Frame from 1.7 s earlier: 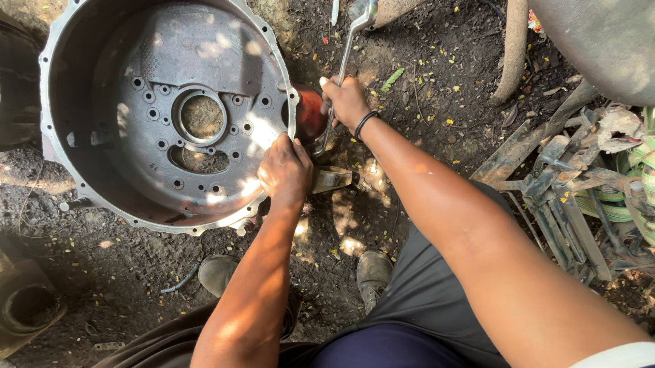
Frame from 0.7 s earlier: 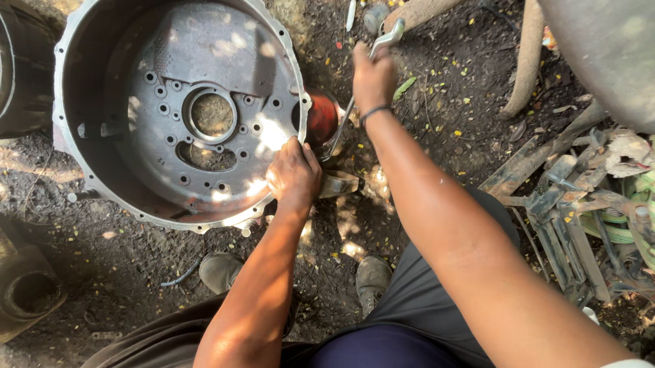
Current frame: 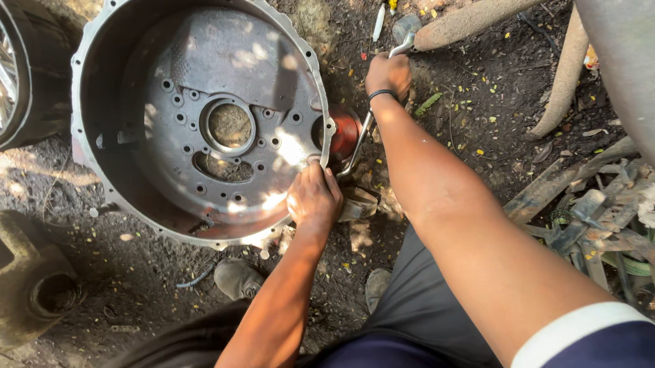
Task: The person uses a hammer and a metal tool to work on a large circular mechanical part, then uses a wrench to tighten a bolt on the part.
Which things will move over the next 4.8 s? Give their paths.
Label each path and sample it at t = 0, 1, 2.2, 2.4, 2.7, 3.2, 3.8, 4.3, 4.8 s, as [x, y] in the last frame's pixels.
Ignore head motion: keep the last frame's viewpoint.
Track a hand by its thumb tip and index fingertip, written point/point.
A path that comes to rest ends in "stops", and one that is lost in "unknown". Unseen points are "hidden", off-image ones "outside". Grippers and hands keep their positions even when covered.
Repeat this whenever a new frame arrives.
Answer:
long silver offset ring wrench: [372, 106] [385, 104] [374, 146] [373, 139] [370, 139] [368, 127] [369, 110] [370, 110] [366, 103]
left hand: [329, 170]/[320, 170] [329, 170]/[321, 174] [327, 169]/[319, 176] [327, 168]/[319, 175] [331, 169]/[318, 178] [325, 163]/[316, 171] [328, 166]/[317, 175] [344, 170]/[317, 173] [355, 160]/[315, 145]
right hand: [384, 53]/[385, 64] [388, 39]/[381, 68] [372, 103]/[360, 120] [374, 99]/[362, 109] [373, 95]/[364, 106] [377, 89]/[372, 102] [373, 55]/[363, 78] [377, 50]/[364, 74] [401, 52]/[438, 29]

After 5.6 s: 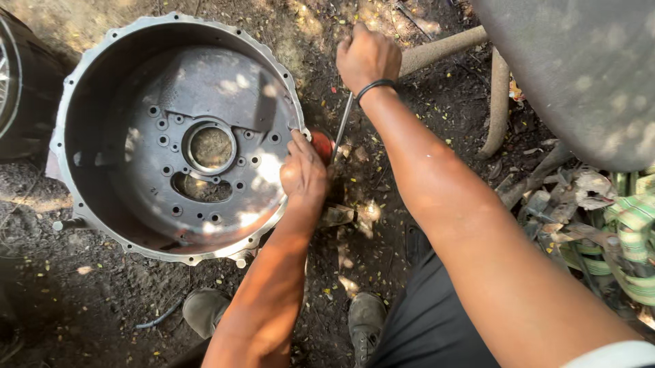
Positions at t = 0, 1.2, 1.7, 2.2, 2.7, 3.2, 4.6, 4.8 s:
long silver offset ring wrench: [347, 110] [349, 107] [353, 105] [344, 86] [351, 97] [347, 97] [346, 125] [347, 123]
left hand: [332, 168]/[293, 135] [335, 163]/[300, 143] [337, 161]/[304, 143] [318, 148]/[292, 122] [331, 154]/[298, 131] [326, 152]/[292, 134] [328, 159]/[303, 140] [339, 166]/[296, 128]
right hand: [347, 38]/[356, 40] [391, 23]/outside [353, 13]/[358, 8] [347, 20]/[349, 1] outside [352, 33]/[358, 36] [365, 98]/[342, 120] [366, 89]/[353, 103]

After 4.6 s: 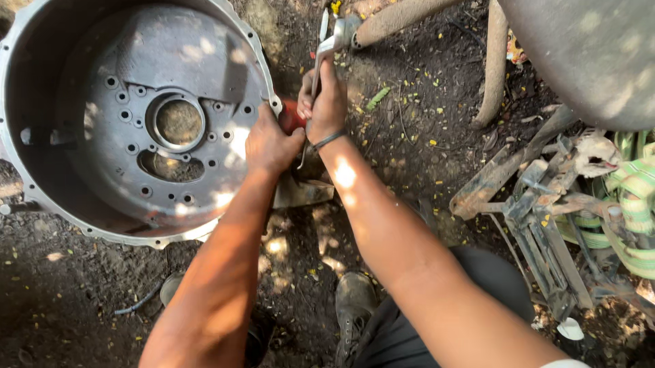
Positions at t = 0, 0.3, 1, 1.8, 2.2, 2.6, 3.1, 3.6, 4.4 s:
long silver offset ring wrench: [315, 94] [316, 92] [317, 88] [313, 73] [319, 72] [309, 90] [320, 88] [331, 102] [335, 107]
left hand: [301, 134]/[273, 114] [314, 142]/[265, 102] [316, 134]/[267, 106] [316, 131]/[262, 103] [318, 129]/[268, 107] [308, 130]/[270, 116] [279, 169]/[261, 167] [288, 180]/[267, 179] [282, 172]/[263, 165]
right hand: [334, 62]/[311, 89] [333, 51]/[320, 68] outside outside outside [292, 61]/[306, 60] [313, 122]/[325, 120] [322, 129]/[332, 128] [321, 137]/[329, 136]

